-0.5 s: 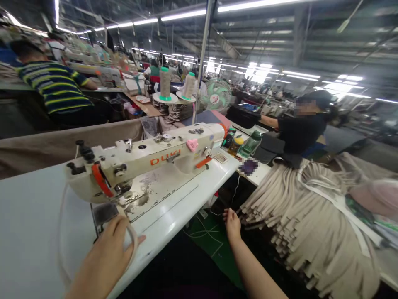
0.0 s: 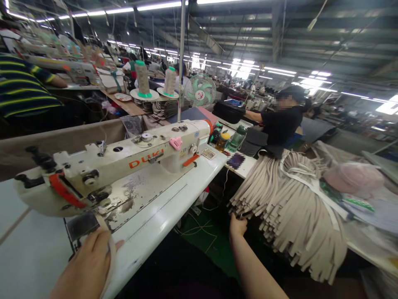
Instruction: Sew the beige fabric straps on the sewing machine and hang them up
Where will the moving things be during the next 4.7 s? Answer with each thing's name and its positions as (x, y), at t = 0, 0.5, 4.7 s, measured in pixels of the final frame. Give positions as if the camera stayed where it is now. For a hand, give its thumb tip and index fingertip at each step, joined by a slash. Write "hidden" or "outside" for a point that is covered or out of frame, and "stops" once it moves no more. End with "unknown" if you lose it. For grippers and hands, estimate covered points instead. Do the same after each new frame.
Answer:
left hand: (118, 241)/(114, 234) (117, 238)/(112, 232) (95, 249)/(115, 225)
right hand: (233, 210)/(236, 213) (220, 222)/(220, 227) unknown

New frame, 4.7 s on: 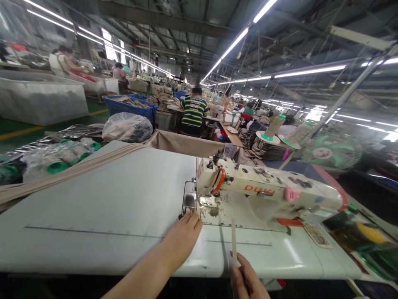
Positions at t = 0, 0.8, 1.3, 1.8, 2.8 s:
beige fabric strap: hidden (223, 235) (201, 226) (199, 218) (201, 214)
small thread snips: hidden (236, 268) hidden hidden (209, 232)
left hand: (189, 228)/(202, 222) (184, 218)/(199, 211) (192, 194)/(196, 187) unknown

